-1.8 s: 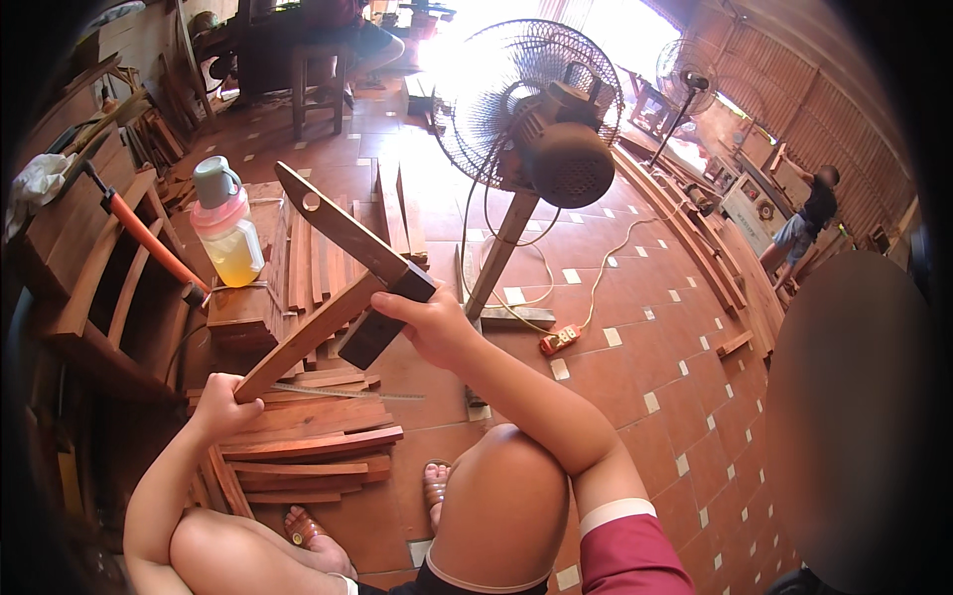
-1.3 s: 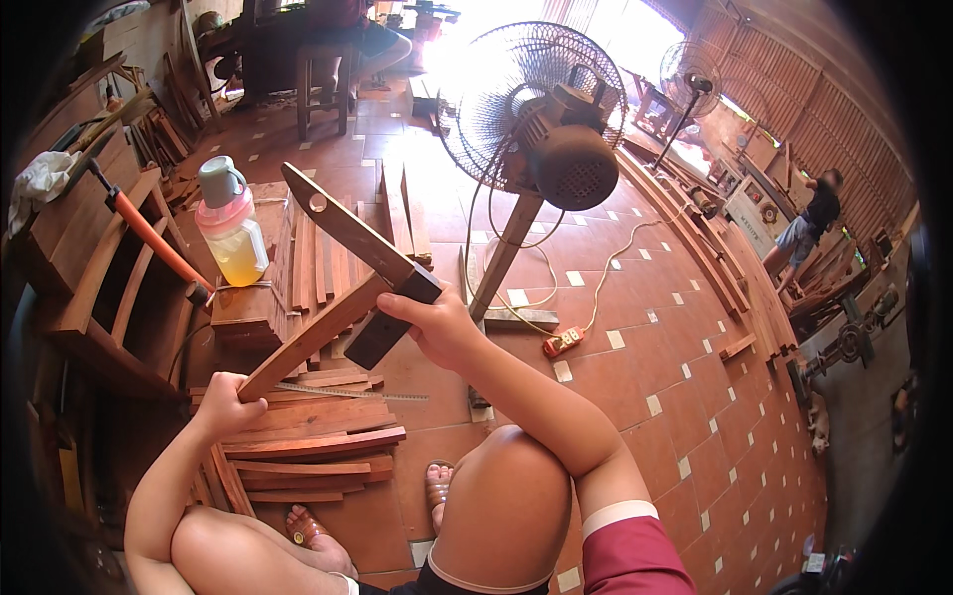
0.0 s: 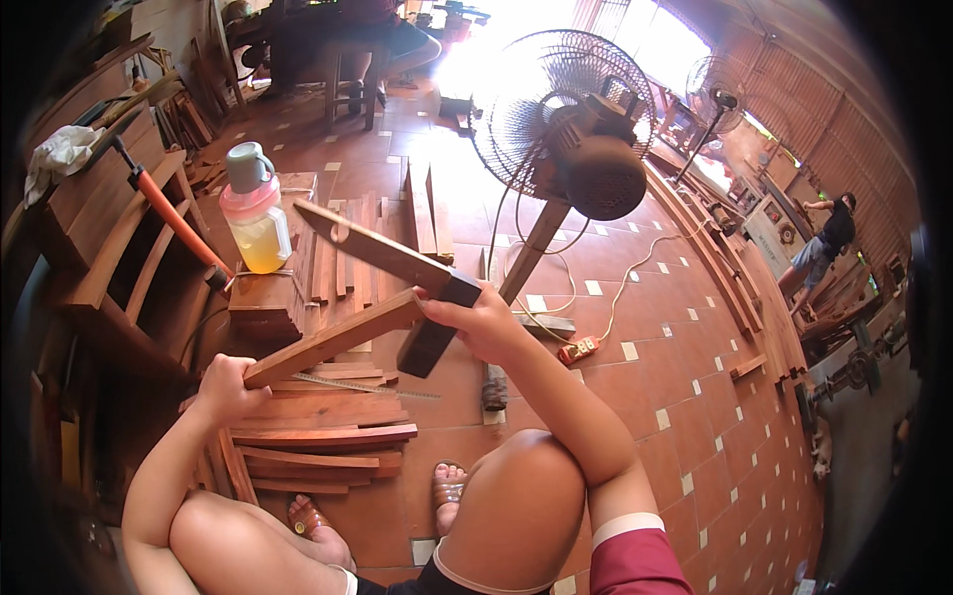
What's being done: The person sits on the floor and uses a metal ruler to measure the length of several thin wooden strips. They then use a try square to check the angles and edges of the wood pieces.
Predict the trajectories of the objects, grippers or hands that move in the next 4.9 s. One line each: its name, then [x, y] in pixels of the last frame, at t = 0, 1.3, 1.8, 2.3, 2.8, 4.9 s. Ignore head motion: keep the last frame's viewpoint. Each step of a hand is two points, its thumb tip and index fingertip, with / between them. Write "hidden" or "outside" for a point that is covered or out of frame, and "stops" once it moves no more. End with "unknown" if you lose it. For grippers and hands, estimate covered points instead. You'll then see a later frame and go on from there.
reddish-brown wooden strip: [316, 348] [257, 359] [275, 364] [279, 366] [275, 363] [313, 359]
try square with dark handle: [414, 269] [390, 330] [394, 331] [395, 331] [396, 330] [410, 273]
left hand: [266, 391]/[256, 382] [207, 346]/[201, 352] [230, 357]/[222, 359] [234, 364]/[226, 362] [230, 363]/[223, 361] [261, 406]/[256, 393]
right hand: [427, 303]/[422, 290] [416, 362]/[409, 336] [421, 346]/[415, 341] [424, 339]/[416, 336] [426, 339]/[417, 336] [441, 299]/[423, 293]

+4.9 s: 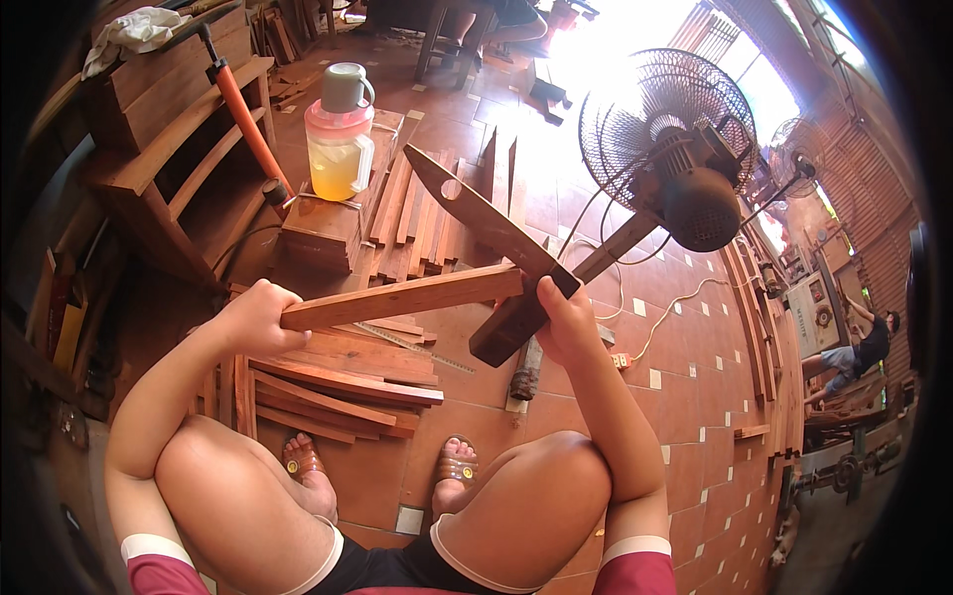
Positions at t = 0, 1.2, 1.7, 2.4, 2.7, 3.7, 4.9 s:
reddish-brown wooden strip: [375, 302] [376, 304] [377, 303] [341, 327] [346, 324] [344, 326] [368, 302]
try square with dark handle: [514, 244] [514, 244] [514, 245] [482, 311] [484, 299] [485, 303] [523, 245]
right hand: [541, 280]/[519, 268] [543, 283]/[520, 269] [542, 282]/[520, 266] [505, 327]/[495, 305] [519, 303]/[504, 288] [517, 309]/[505, 291] [529, 277]/[517, 266]

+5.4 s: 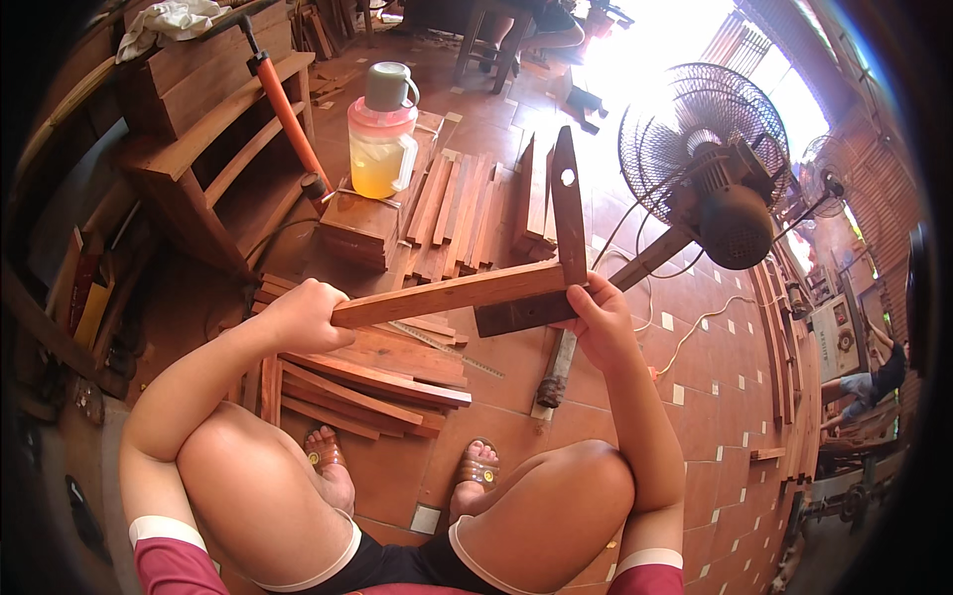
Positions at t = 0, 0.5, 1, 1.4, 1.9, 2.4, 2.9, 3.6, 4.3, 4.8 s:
reddish-brown wooden strip: [412, 300] [407, 306] [403, 330] [405, 331] [404, 334] [408, 330] [407, 315] [396, 304] [365, 287] [367, 287]
try square with dark handle: [572, 253] [557, 251] [560, 250] [561, 246] [560, 255] [568, 257] [562, 262] [540, 259] [534, 268] [518, 288]
left hand: [349, 336]/[345, 320] [345, 341]/[339, 330] [333, 375]/[326, 369] [334, 379]/[328, 372] [332, 381]/[327, 375] [368, 366]/[361, 357] [380, 338]/[370, 327] [367, 327]/[350, 321] [345, 304]/[319, 279] [335, 298]/[323, 270]
right hand: [572, 286]/[558, 273] [569, 287]/[559, 276] [583, 284]/[571, 267] [574, 293]/[565, 268] [560, 307]/[555, 280] [552, 301]/[551, 277] [546, 301]/[546, 281] [575, 278]/[574, 265] [579, 276]/[570, 272] [564, 287]/[553, 282]

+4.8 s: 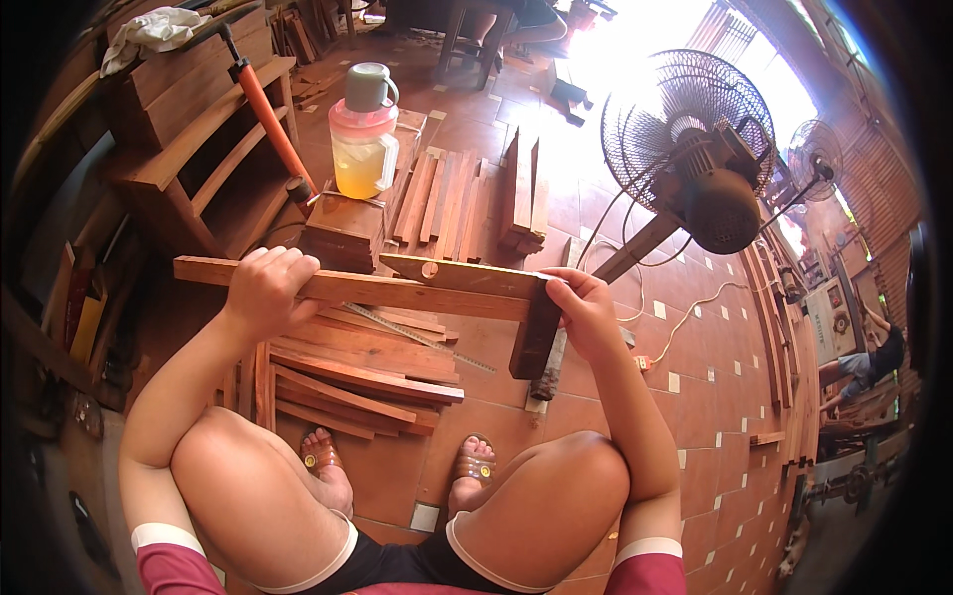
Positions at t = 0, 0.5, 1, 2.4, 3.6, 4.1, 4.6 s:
reddish-brown wooden strip: [351, 287] [350, 286] [345, 280] [345, 287] [355, 277] [356, 274] [362, 267]
try square with dark handle: [502, 281] [503, 282] [505, 277] [504, 294] [524, 249] [531, 243] [550, 241]
left hand: [321, 299]/[307, 272] [308, 293]/[308, 268] [308, 287]/[308, 261] [305, 293]/[307, 268] [325, 290]/[307, 267] [331, 288]/[308, 265] [338, 286]/[312, 266]
right hand: [548, 279]/[537, 274] [550, 282]/[542, 275] [554, 278]/[545, 266] [523, 319]/[529, 287] [564, 276]/[557, 260] [567, 275]/[555, 260] [550, 286]/[529, 267]

